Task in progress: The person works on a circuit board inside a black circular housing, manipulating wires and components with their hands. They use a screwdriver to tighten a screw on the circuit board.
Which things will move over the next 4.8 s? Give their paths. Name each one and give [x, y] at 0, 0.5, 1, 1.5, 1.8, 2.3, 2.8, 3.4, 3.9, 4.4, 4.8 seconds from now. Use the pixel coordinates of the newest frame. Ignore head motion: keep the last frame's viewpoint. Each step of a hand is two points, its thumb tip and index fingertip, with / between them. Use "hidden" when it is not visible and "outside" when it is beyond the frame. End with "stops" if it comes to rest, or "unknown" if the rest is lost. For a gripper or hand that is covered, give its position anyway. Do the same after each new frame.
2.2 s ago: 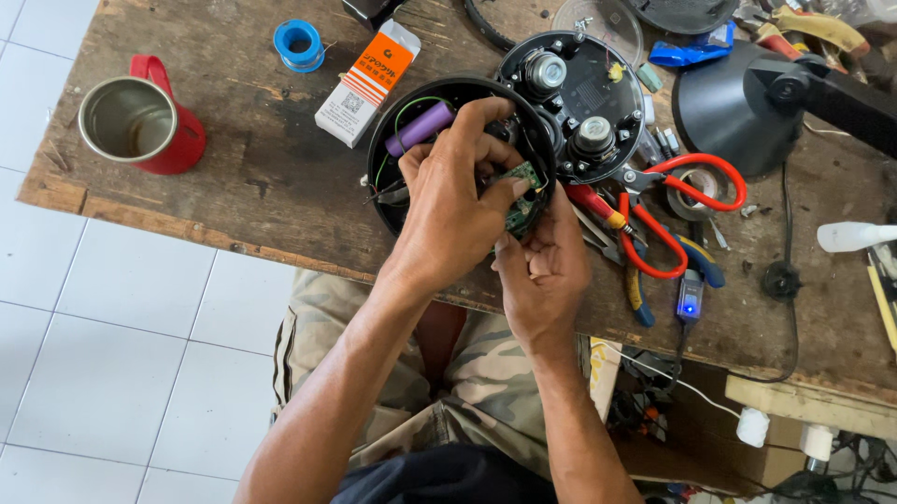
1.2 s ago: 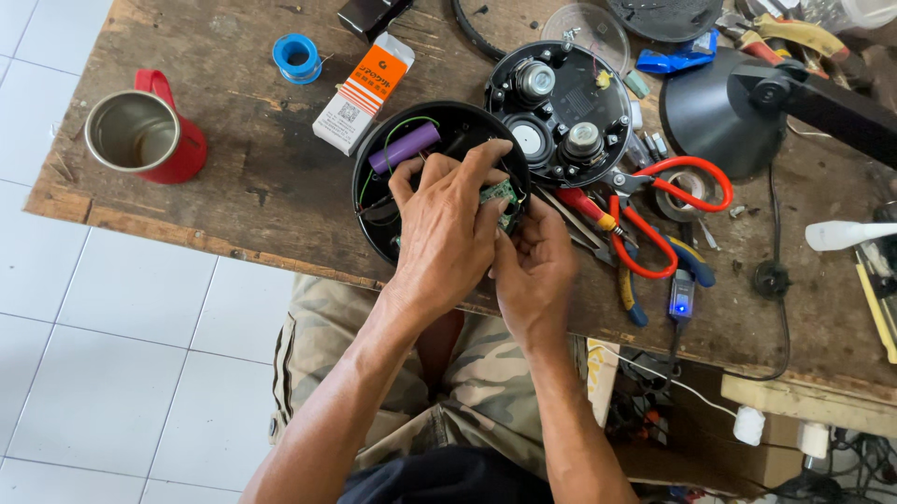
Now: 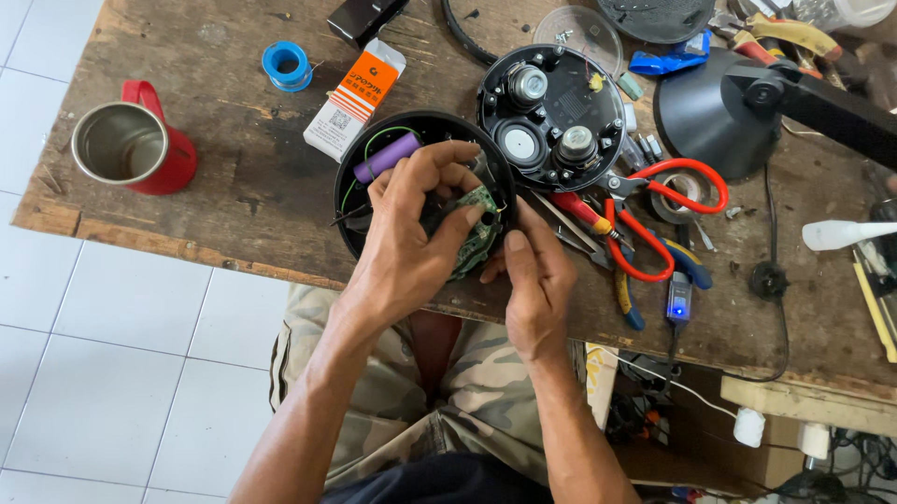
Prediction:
green circuit board: [468, 231] [459, 232] [471, 233] [475, 218] [483, 220] [482, 211] [481, 219] [486, 218] [485, 219] [481, 220] [445, 242]
left hand: [480, 213]/[476, 147] [463, 203]/[461, 141] [479, 215]/[480, 150] [481, 211]/[485, 143] [487, 213]/[495, 150] [487, 205]/[488, 133] [486, 211]/[498, 144] [481, 222]/[506, 165] [462, 238]/[506, 171] [465, 232]/[497, 169] [392, 269]/[395, 233]
right hand: [511, 235]/[507, 196] [507, 235]/[504, 199] [517, 236]/[503, 199] [475, 242]/[502, 181] [476, 245]/[511, 175] [472, 242]/[513, 171] [477, 245]/[514, 176] [480, 238]/[506, 177] [483, 234]/[504, 187] [480, 234]/[500, 183] [481, 236]/[497, 183]

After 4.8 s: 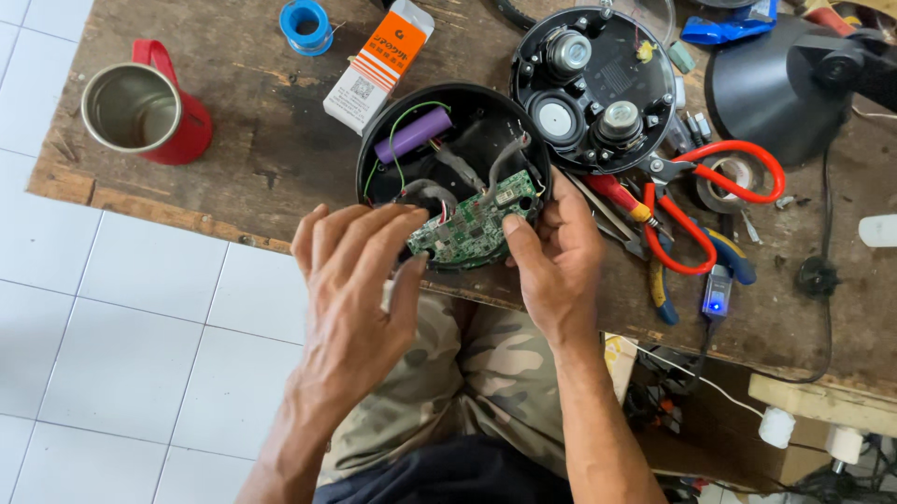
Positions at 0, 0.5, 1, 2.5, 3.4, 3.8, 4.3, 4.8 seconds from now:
black circular housing: [454, 176] [457, 182] [458, 187] [463, 188] [464, 187] [470, 182] stops
green circuit board: [474, 224] [482, 227] [487, 229] [524, 214] [530, 211] [537, 214] stops
left hand: [419, 251]/[424, 214] [457, 252]/[465, 212] [454, 252]/[464, 213] [509, 210]/[513, 194] [500, 211]/[518, 195] [512, 216]/[529, 188] [517, 216]/[530, 184] [503, 220]/[531, 191]
right hand: [513, 218]/[532, 161] [513, 224]/[532, 164] [496, 223]/[532, 159] [506, 226]/[537, 168] [510, 226]/[538, 164] [519, 233]/[537, 168] [613, 206]/[603, 195] [603, 208]/[604, 212]

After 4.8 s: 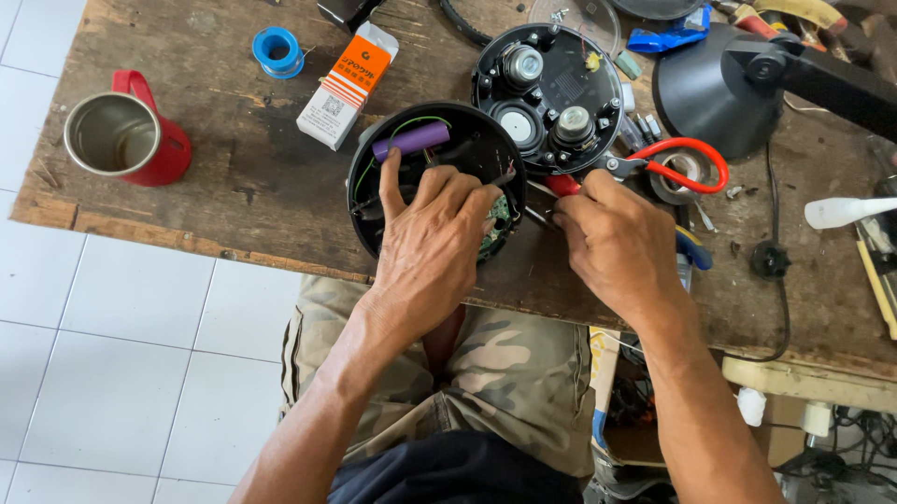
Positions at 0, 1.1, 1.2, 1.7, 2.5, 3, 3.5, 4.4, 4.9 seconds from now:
green circuit board: [491, 220] [495, 219] [494, 217] [494, 217] [471, 221] [442, 222] [442, 222] [478, 214] [479, 214]
red and yellow screwdriver: [565, 186] [565, 186] [565, 186] [565, 186] [565, 186] [565, 186] [565, 186] [570, 185] [616, 199]
small metal screw: hidden hidden hidden hidden [513, 228] [528, 207] [517, 197] hidden hidden
left hand: [469, 226]/[492, 198] [481, 218]/[495, 196] [481, 220]/[496, 194] [467, 219]/[501, 185] [476, 230]/[490, 214] [520, 213]/[530, 218] [511, 202]/[502, 216] [492, 221]/[498, 194] [492, 223]/[496, 196]
right hand: [563, 210]/[564, 213] [558, 215]/[555, 226] [555, 214]/[554, 223] [555, 207]/[565, 210] [525, 237]/[524, 243] [536, 217]/[532, 215] [559, 202]/[560, 199] [573, 197]/[581, 187] [589, 209]/[595, 198]

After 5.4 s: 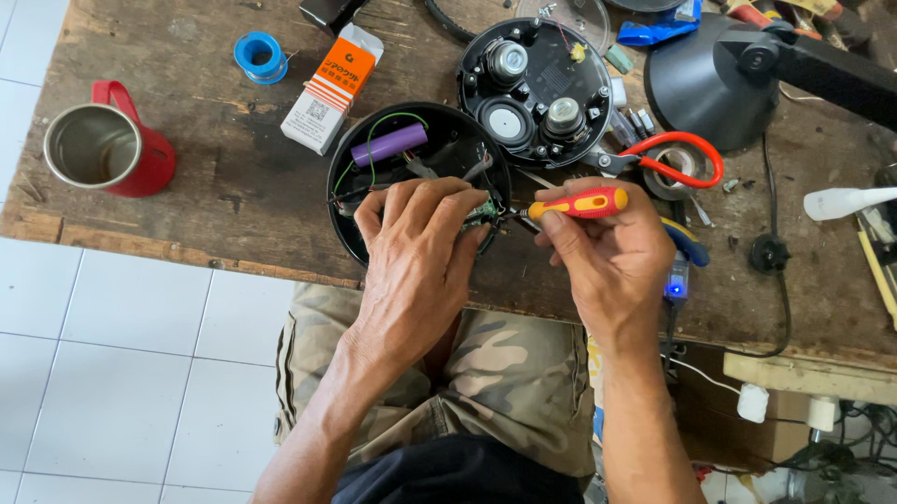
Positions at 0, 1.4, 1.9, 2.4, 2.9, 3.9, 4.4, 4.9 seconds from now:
green circuit board: [469, 217] [442, 233] [442, 233] [442, 233] [468, 219] [470, 224] [470, 224] [460, 226]
red and yellow screwdriver: [575, 206] [609, 243] [608, 241] [608, 240] [621, 232] [569, 243] [551, 242] [531, 239]
left hand: [481, 228]/[485, 200] [520, 229]/[504, 231] [517, 216]/[503, 222] [524, 225]/[515, 229] [481, 225]/[484, 180] [473, 236]/[479, 210] stops
right hand: [547, 214]/[568, 199] [597, 255]/[625, 225] [590, 253]/[623, 228] [592, 244]/[618, 220] [607, 230]/[635, 209] [553, 238]/[565, 221] [541, 236]/[549, 219] [529, 229]/[532, 222]

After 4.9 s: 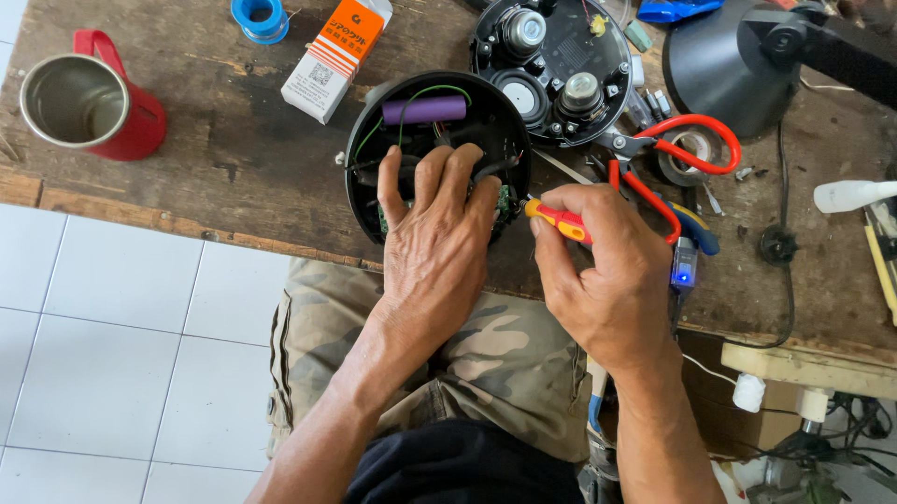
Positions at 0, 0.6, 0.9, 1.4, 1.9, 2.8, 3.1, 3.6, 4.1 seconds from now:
green circuit board: [469, 207] [470, 208] [472, 208] [473, 208] [418, 216] [414, 222] stops
red and yellow screwdriver: [558, 220] [567, 230] [564, 215] [577, 214] stops
left hand: [480, 217]/[489, 195] [481, 212]/[488, 200] [480, 216]/[490, 199] [482, 215]/[498, 193] [485, 221]/[527, 160] [475, 226]/[510, 173] [476, 229]/[522, 157] [471, 237]/[516, 167] [477, 244]/[518, 167]
right hand: [544, 212]/[548, 205] [535, 199]/[549, 179] [546, 211]/[552, 183] [541, 196]/[559, 170] [565, 226]/[553, 182] [540, 212]/[557, 190] [541, 213]/[557, 189] [558, 222]/[549, 184] [559, 219]/[556, 176]

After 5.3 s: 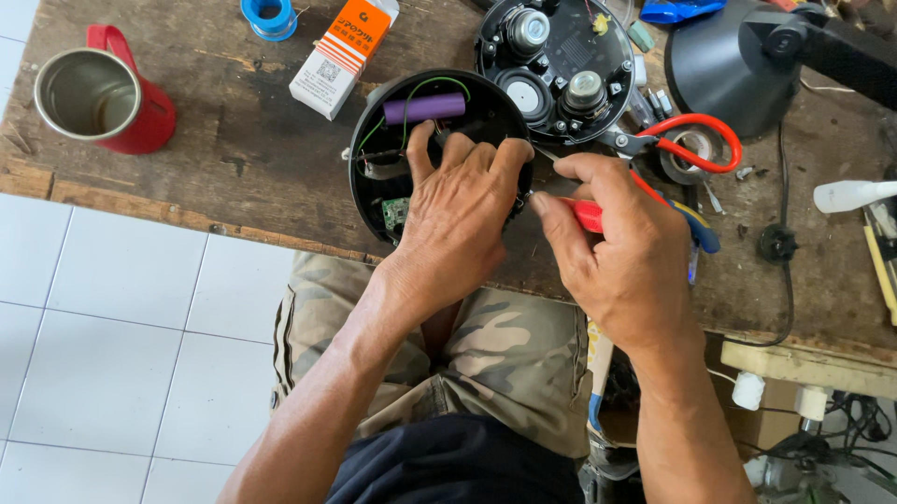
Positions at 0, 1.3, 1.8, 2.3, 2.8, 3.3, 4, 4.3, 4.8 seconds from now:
black circular housing: [440, 160] [440, 158] [440, 158] [439, 159] [432, 161] [433, 163] [434, 164] [432, 167] [423, 167]
green circuit board: [411, 213] [412, 213] [412, 212] [413, 211] [441, 204] [450, 203] [456, 201] [456, 203] [443, 205]
red and yellow screwdriver: [582, 213] [569, 208] [568, 202] [577, 196] [607, 206] [557, 188] [532, 198] stops
left hand: [479, 218]/[519, 166] [477, 220]/[513, 176] [476, 215]/[510, 181] [475, 220]/[515, 175] [467, 209]/[511, 161] [469, 228]/[505, 165] [471, 223]/[492, 169] [470, 224]/[494, 170] [462, 229]/[498, 178]
right hand: [543, 200]/[560, 168] [542, 188]/[572, 207] [540, 192]/[568, 203] [549, 193]/[585, 208] [595, 196]/[593, 211] [535, 203]/[539, 161] [503, 235]/[511, 170] [501, 236]/[512, 170] [503, 233]/[516, 175]

